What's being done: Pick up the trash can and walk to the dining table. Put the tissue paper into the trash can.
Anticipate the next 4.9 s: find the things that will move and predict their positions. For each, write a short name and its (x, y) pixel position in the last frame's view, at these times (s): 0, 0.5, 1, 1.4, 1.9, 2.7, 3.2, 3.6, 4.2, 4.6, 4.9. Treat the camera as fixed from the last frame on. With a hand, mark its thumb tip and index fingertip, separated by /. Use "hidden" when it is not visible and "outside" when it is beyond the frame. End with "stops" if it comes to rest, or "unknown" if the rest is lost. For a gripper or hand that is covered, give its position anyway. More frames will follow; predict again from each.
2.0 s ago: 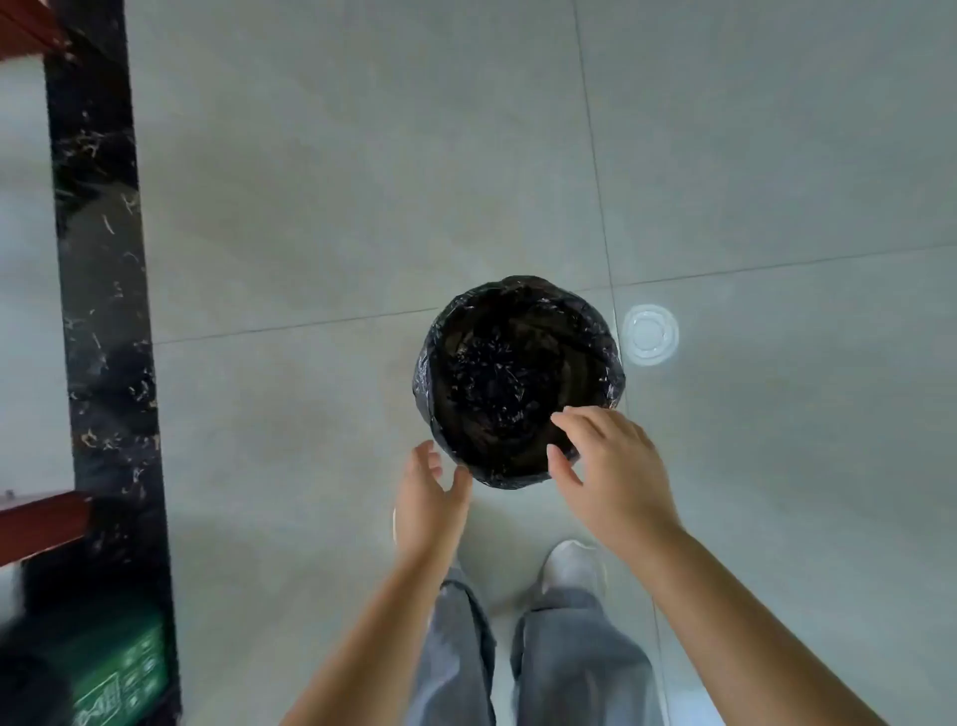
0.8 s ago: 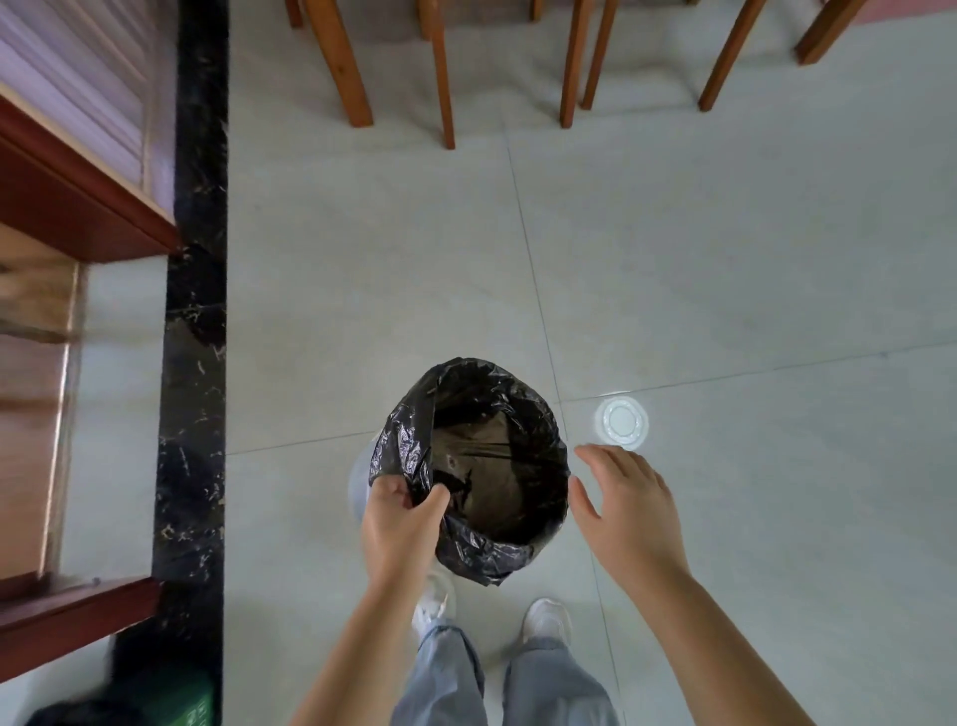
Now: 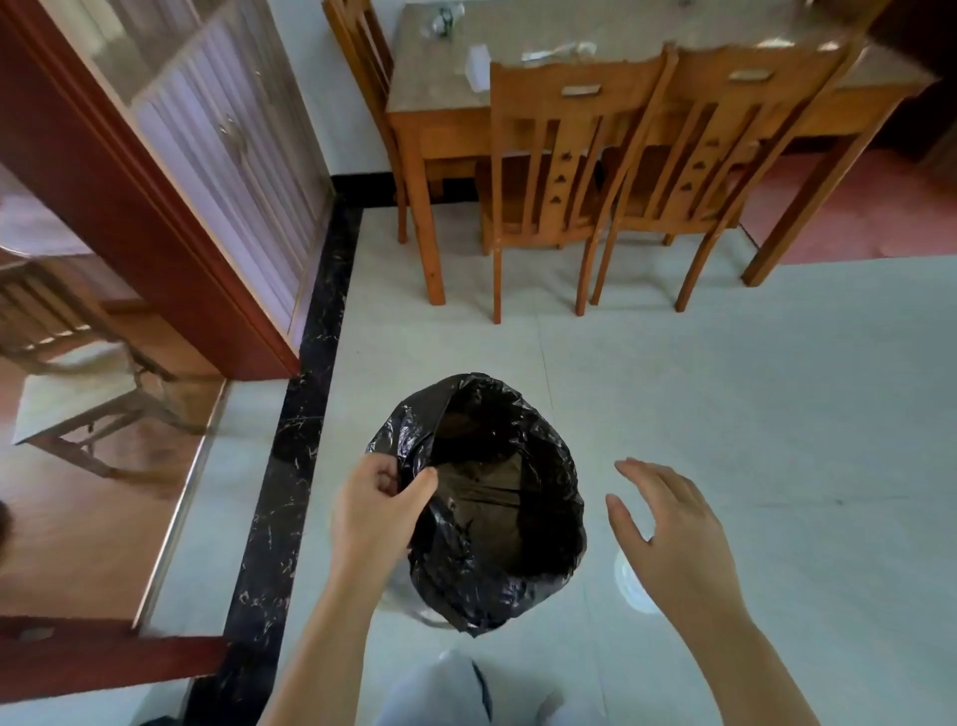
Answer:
trash can with black liner: (478, 500) (395, 343) (558, 213) (550, 133) (431, 89) (362, 4) outside outside outside outside outside
translucent white plastic tray: (477, 67) (477, 67) (477, 67) (477, 67) (477, 67) (477, 67) (477, 67) (474, 67) outside outside outside
left hand: (429, 466)/(394, 490) (329, 311)/(298, 332) (523, 163)/(499, 182) (525, 89)/(501, 114) (400, 47)/(387, 86) outside outside outside outside outside outside
right hand: (612, 499)/(616, 466) (520, 318)/(529, 287) (669, 195)/(675, 176) (655, 124)/(654, 110) (497, 62)/(495, 53) (421, 16)/(420, 10) (468, 32)/(478, 25) (469, 51)/(482, 43) outside outside outside

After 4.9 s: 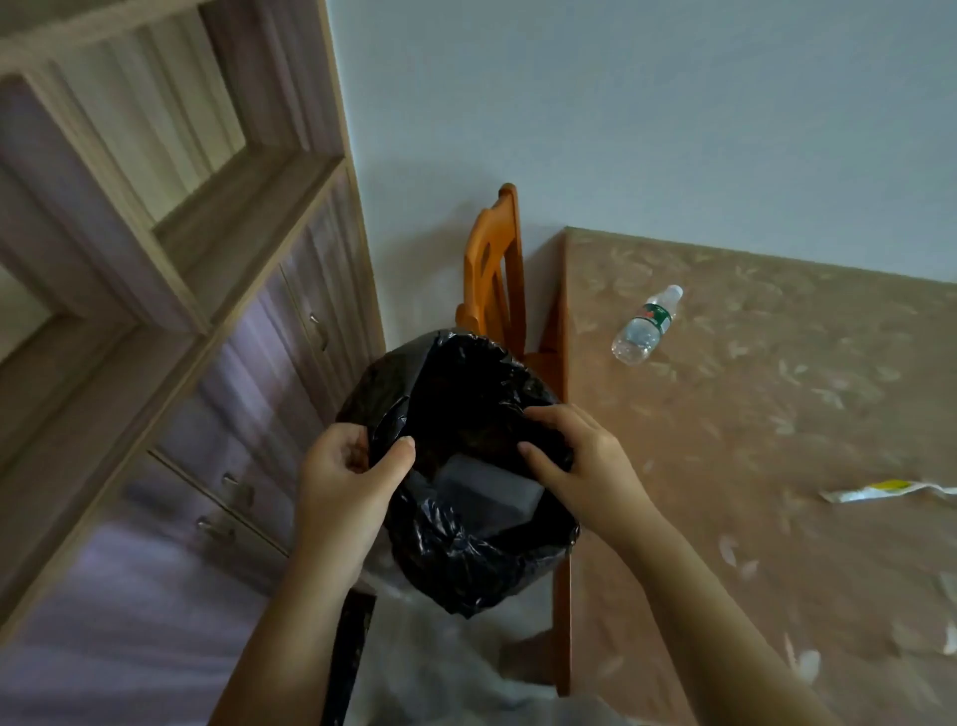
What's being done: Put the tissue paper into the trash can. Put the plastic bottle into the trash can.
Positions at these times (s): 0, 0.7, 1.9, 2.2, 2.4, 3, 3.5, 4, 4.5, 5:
trash can with black liner: (459, 470) (269, 365) (542, 87) (579, 112) (594, 129) (601, 149) (606, 163) (598, 167) (591, 191) (588, 203)
translucent white plastic tray: (487, 495) (313, 393) (550, 132) (583, 155) (597, 171) (603, 189) (610, 200) (603, 203) (592, 229) (588, 243)
plastic bottle with green label: (648, 325) (648, 325) (648, 325) (648, 325) (648, 325) (654, 329) (721, 248) (655, 227) (627, 238) (615, 222)
left hand: (406, 435)/(387, 460) (252, 353)/(232, 364) (529, 85)/(519, 91) (567, 112)/(558, 114) (582, 127)/(572, 130) (585, 143)/(576, 144) (589, 144)/(580, 149) (587, 145)/(576, 161) (578, 176)/(569, 175) (574, 183)/(563, 185)
right hand: (519, 445)/(519, 408) (420, 394)/(433, 372) (602, 249)/(620, 245) (622, 291)/(649, 289) (625, 310)/(655, 316) (622, 328)/(658, 342) (691, 263)/(725, 262) (656, 241)/(688, 225) (633, 232)/(666, 214) (653, 276)/(680, 272)

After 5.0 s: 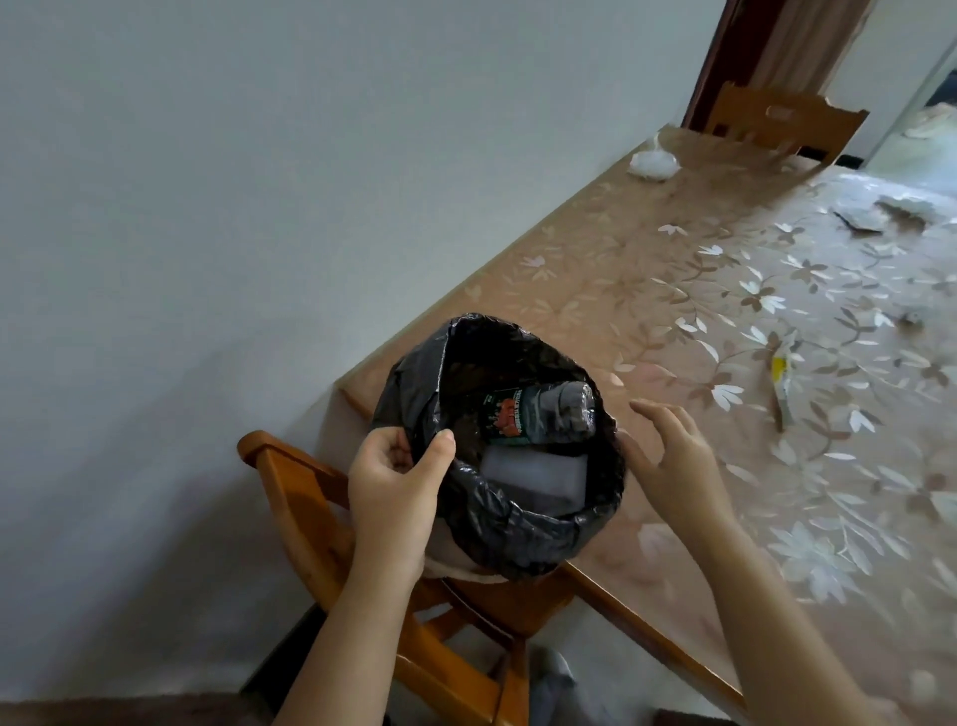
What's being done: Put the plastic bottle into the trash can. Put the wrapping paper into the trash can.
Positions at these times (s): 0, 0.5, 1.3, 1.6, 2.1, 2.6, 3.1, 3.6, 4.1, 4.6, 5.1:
trash can with black liner: (501, 445) (654, 531) outside outside outside (944, 413) (944, 439) outside outside outside outside
translucent white plastic tray: (534, 477) (690, 588) outside outside outside outside outside outside outside outside outside
plastic bottle with green label: (520, 415) (689, 508) outside outside outside (922, 385) (918, 408) outside outside outside outside
long white and yellow wrapper: (781, 374) (781, 374) (781, 374) (781, 374) (781, 374) (781, 374) (771, 367) (818, 390) (917, 388) outside (947, 540)
left hand: (446, 432)/(432, 445) (593, 482)/(565, 497) outside outside (945, 476)/(935, 490) (936, 438)/(943, 453) (933, 475)/outside outside outside outside outside
right hand: (616, 434)/(629, 401) (808, 638)/(830, 601) outside outside (955, 495)/(940, 464) (807, 425)/(801, 407) (799, 429)/(786, 416) (862, 443)/(849, 432) outside outside outside

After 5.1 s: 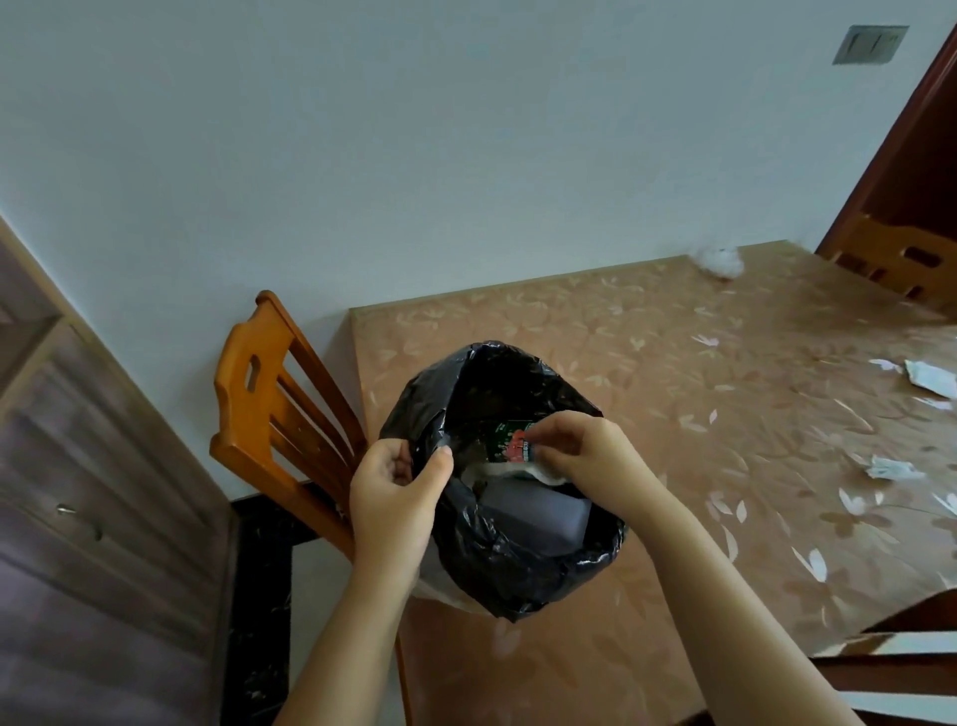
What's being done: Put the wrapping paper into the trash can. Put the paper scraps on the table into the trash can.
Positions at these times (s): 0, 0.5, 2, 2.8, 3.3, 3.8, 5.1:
trash can with black liner: (502, 477) (491, 508) hidden outside outside outside outside
translucent white plastic tray: (535, 515) (529, 550) hidden outside outside outside outside
plastic bottle with green label: (513, 445) (517, 478) hidden outside outside outside outside
long white and yellow wrapper: (508, 470) (514, 483) hidden outside outside outside outside
small crumpled paper scrap: (893, 469) (893, 469) (893, 469) (893, 469) (893, 469) (893, 469) (915, 440)
left hand: (441, 444)/(428, 455) (440, 483)/(423, 505) unknown
right hand: (534, 445)/(520, 438) (625, 510)/(628, 486) unknown

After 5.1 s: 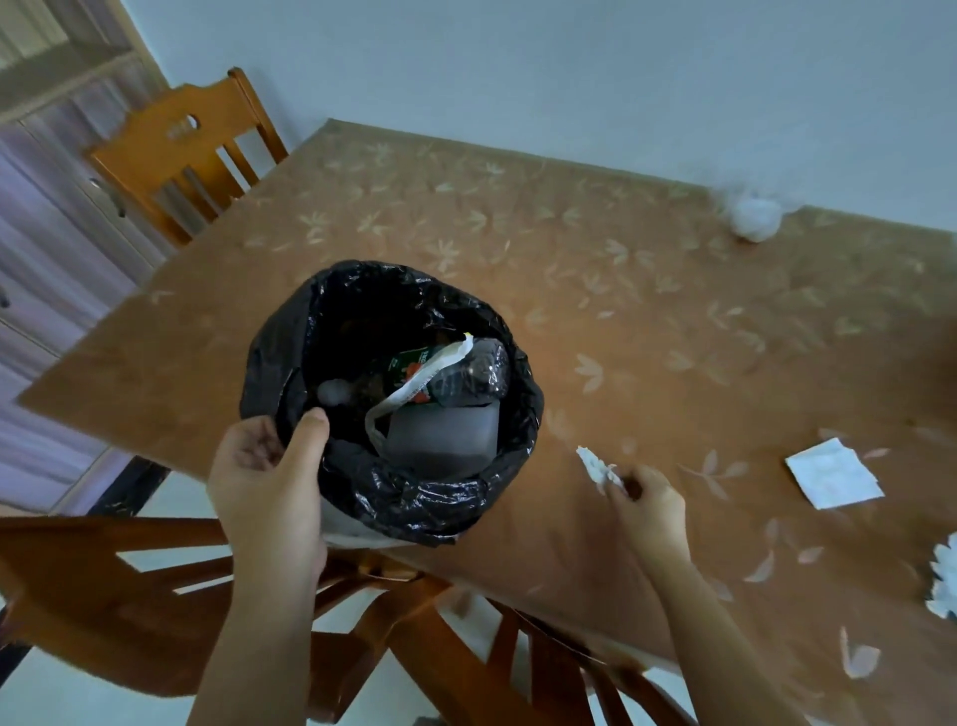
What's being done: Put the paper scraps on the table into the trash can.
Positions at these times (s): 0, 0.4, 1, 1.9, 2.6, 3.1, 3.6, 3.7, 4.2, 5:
trash can with black liner: (393, 401) (558, 429) (698, 522) outside outside outside outside outside outside outside
translucent white plastic tray: (443, 439) (593, 479) (724, 589) outside outside outside outside outside outside outside
plastic bottle with green label: (420, 376) (585, 408) (736, 506) outside outside outside outside outside outside outside
long white and yellow wrapper: (417, 382) (579, 409) (738, 507) outside outside outside outside outside outside outside
small crumpled paper scrap: (598, 469) (740, 442) hidden hidden hidden hidden hidden hidden hidden hidden
left hand: (318, 408)/(293, 435) (482, 406)/(460, 433) (631, 481)/(601, 502) outside outside unknown
right hand: (610, 479)/(610, 487) (744, 458)/(764, 480) (797, 567)/(804, 534) outside outside unknown

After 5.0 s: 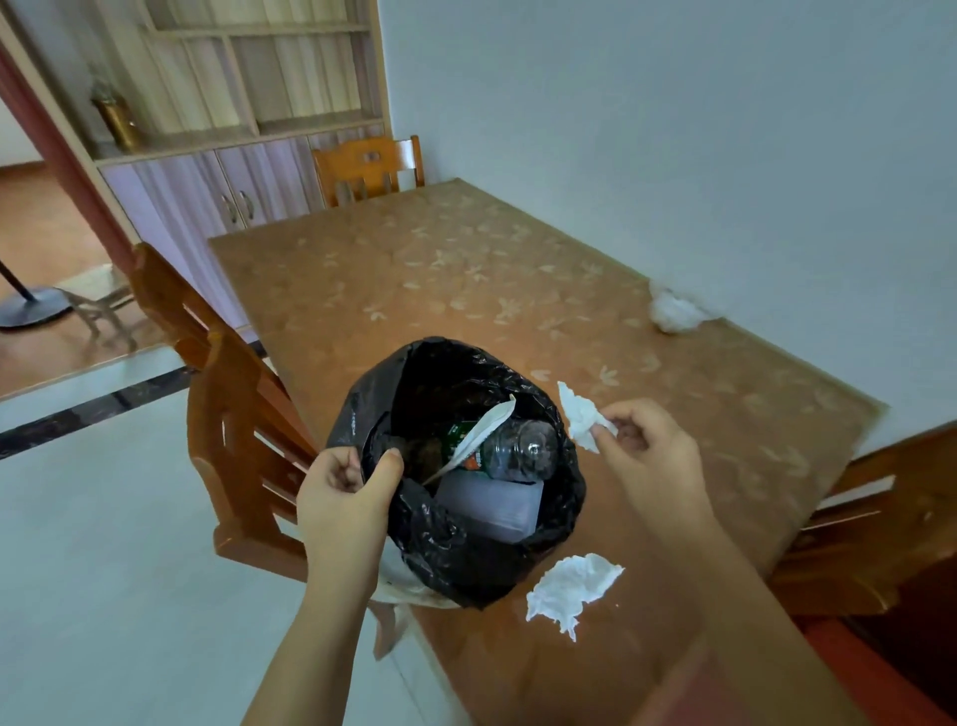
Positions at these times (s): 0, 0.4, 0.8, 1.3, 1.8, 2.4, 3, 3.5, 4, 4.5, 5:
trash can with black liner: (458, 470) (436, 472) (446, 477) (495, 533) (515, 663) (534, 716) (641, 715) outside (640, 530) (602, 502) (620, 526)
translucent white plastic tray: (489, 504) (480, 512) (481, 505) (541, 540) (569, 663) (596, 714) (698, 723) outside (676, 523) (636, 495) (651, 515)
plastic bottle with green label: (483, 449) (456, 448) (467, 453) (504, 498) (512, 615) (533, 661) (641, 659) (701, 685) (633, 496) (594, 473) (607, 495)
long white and yellow wrapper: (476, 436) (459, 437) (449, 438) (483, 489) (492, 612) (509, 653) (609, 643) (665, 676) (615, 491) (578, 469) (592, 496)
small white tissue scrap: (582, 415) (433, 482) hidden hidden hidden hidden hidden hidden hidden hidden hidden
crumpled white tissue: (571, 590) (571, 590) (571, 590) (571, 590) (564, 596) (582, 588) (679, 532) hidden hidden hidden hidden
left hand: (389, 450)/(367, 476) (374, 450)/(351, 473) (385, 471)/(364, 503) (452, 559)/(433, 612) outside outside outside outside (623, 573)/(628, 620) (602, 538)/(595, 586) (619, 577)/(633, 614)
right hand: (591, 429)/(595, 425) (490, 450)/(483, 424) (560, 467)/(554, 453) (588, 519)/(580, 511) (571, 599)/(558, 575) (600, 581)/(595, 581) (672, 530)/(698, 529) (704, 621)/(695, 612) (620, 440)/(613, 432) (567, 464)/(554, 455) (575, 468)/(569, 469)

